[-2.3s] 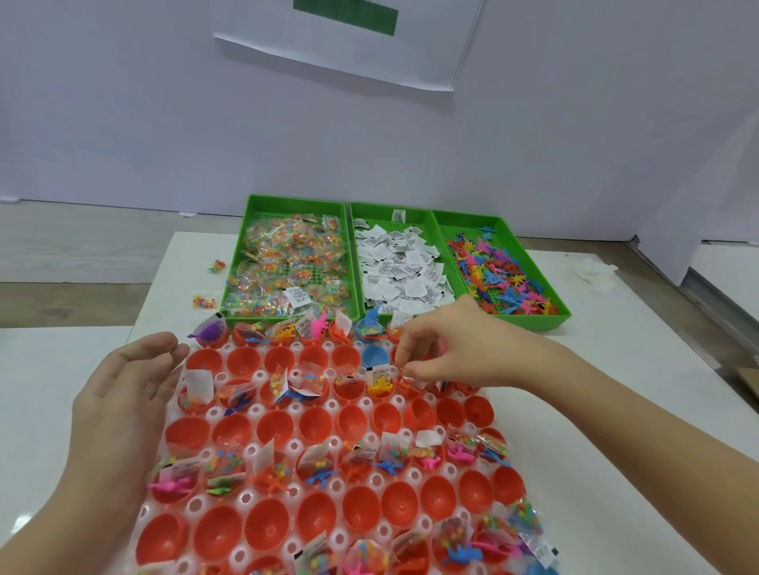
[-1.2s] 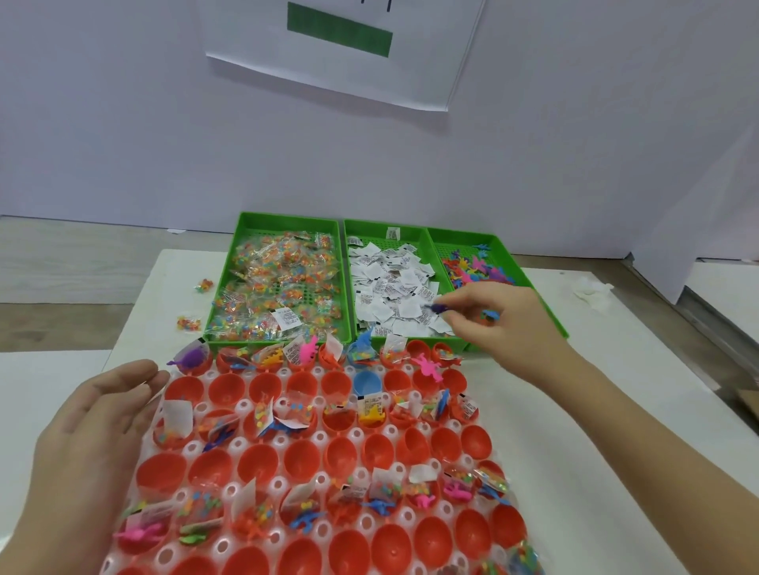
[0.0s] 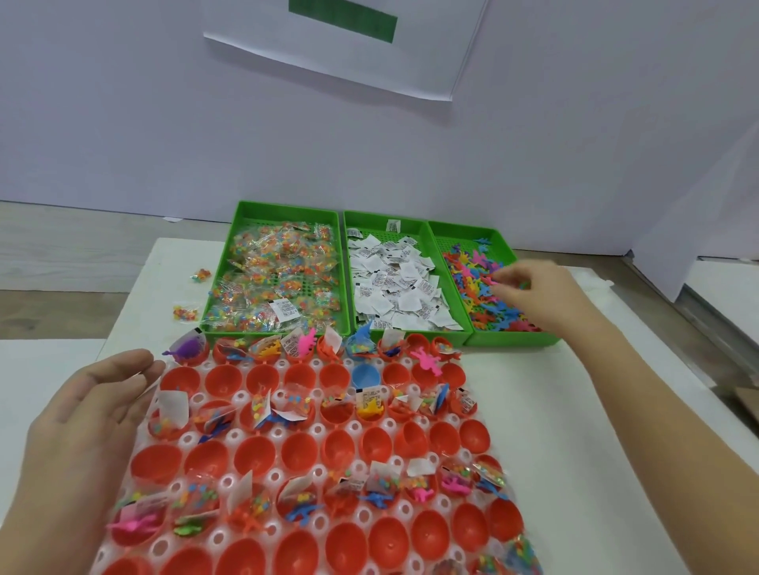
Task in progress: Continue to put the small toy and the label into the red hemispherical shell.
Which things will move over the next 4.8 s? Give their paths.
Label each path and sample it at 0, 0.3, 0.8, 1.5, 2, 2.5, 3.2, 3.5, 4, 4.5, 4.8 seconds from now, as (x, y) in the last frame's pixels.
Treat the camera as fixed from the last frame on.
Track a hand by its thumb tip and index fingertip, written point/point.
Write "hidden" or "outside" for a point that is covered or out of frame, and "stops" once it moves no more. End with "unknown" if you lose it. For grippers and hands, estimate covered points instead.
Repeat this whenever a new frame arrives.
small pink toy: (428, 360) (428, 360) (428, 360) (428, 360) (428, 360) (428, 360) (428, 360) (428, 360) (428, 360) (421, 376) (422, 368)
right hand: (487, 287)/(486, 277) (481, 285)/(476, 276) (437, 310)/(436, 316) (412, 334)/(415, 329) (379, 266)/(364, 258) (338, 245)/(327, 237) (422, 320)/(415, 312) (421, 319)/(409, 316) (410, 333)/(399, 323) (419, 368)/(419, 360) (413, 365)/(418, 364)

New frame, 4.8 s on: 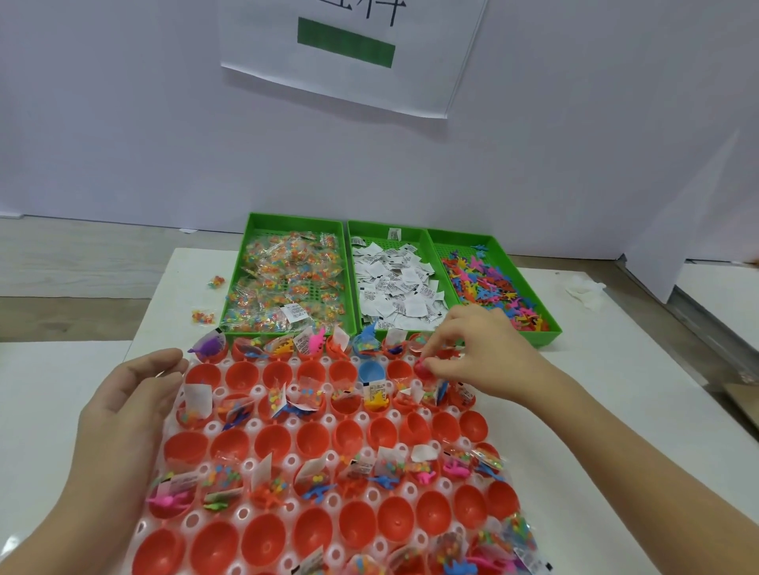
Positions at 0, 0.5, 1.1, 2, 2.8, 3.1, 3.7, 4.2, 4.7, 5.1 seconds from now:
small pink toy: (423, 364) (427, 352) (419, 348) stops
right hand: (414, 360)/(419, 359) (426, 350)/(430, 348) (420, 352)/(421, 347) (446, 346)/(449, 340) (533, 369)/(527, 356) unknown

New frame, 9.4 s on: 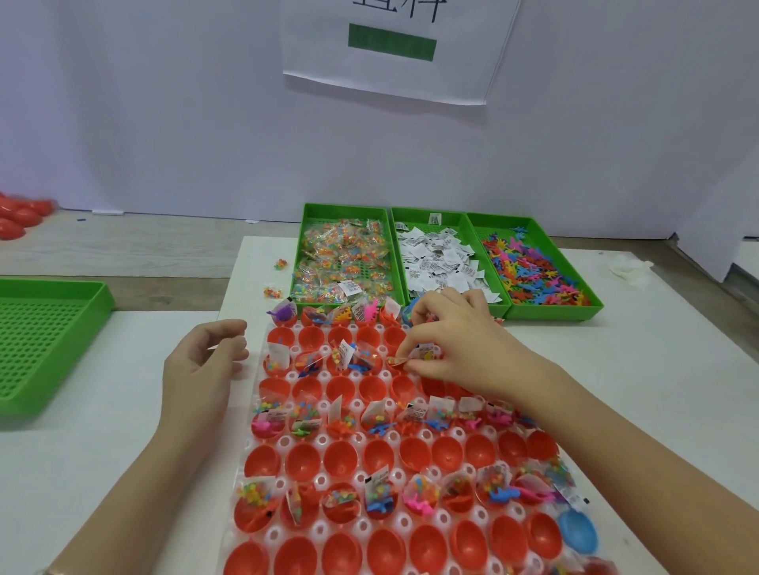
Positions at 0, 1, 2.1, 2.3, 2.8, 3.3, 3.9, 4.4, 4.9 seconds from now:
small red toy: hidden hidden hidden hidden hidden hidden (516, 343) (546, 332) (509, 352)
right hand: (401, 356)/(395, 353) (417, 362)/(410, 328) (477, 379)/(451, 374) (528, 351)/(503, 343) (518, 380)/(480, 372) (496, 361)/(501, 363) (514, 344)/(519, 355) (546, 338)/(551, 334) (511, 353)/(505, 353)

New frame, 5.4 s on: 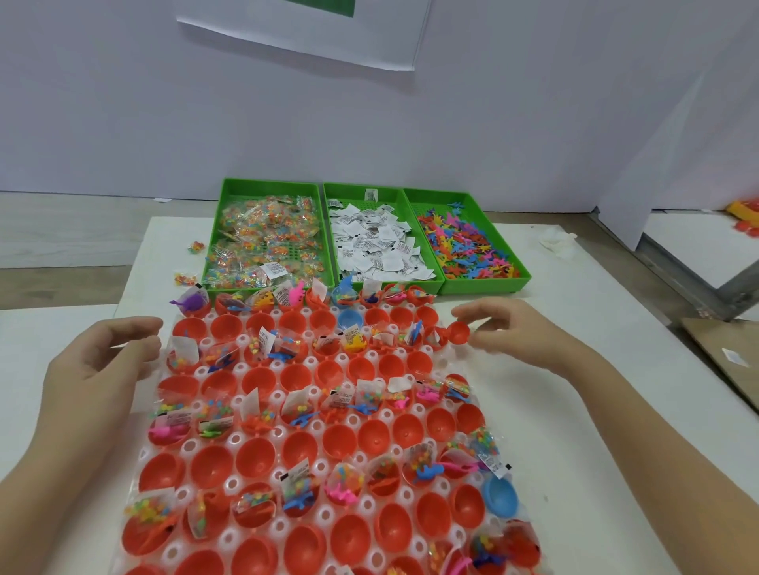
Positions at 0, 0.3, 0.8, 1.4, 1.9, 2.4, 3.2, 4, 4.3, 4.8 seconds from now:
red hemispherical shell: (458, 333) (460, 333) (462, 352) (445, 361) stops
left hand: (146, 343)/(151, 322) (149, 344)/(158, 322) (151, 345)/(160, 324) (149, 340)/(166, 329) (164, 393)/(172, 328) (166, 445)/(184, 332) (226, 372)/(173, 307) (209, 402)/(223, 345) (216, 444)/(259, 395) (136, 493)/(160, 429)
right hand: (468, 339)/(450, 316) (463, 346)/(448, 322) (454, 371)/(465, 351) (453, 348)/(459, 349) (503, 356)/(491, 350) (502, 358)/(493, 350) (502, 357)/(500, 347) (493, 356)/(483, 356) stops

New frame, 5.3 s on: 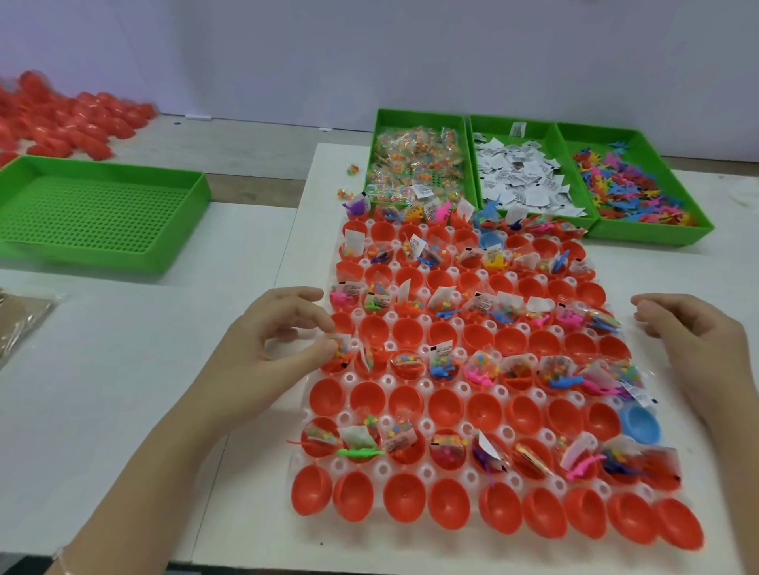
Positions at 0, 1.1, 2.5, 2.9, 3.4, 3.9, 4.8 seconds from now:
left hand: (337, 349)/(337, 333) (428, 365)/(430, 327) (324, 262)/(343, 242) (336, 268)/(347, 252) (333, 275)/(345, 241) (324, 276)/(333, 245) (330, 268)/(328, 246)
right hand: (644, 304)/(635, 301) (636, 305)/(630, 302) (530, 328)/(485, 308) (558, 346)/(502, 321) (590, 360)/(543, 333) (581, 334)/(607, 282) (633, 319)/(641, 296)

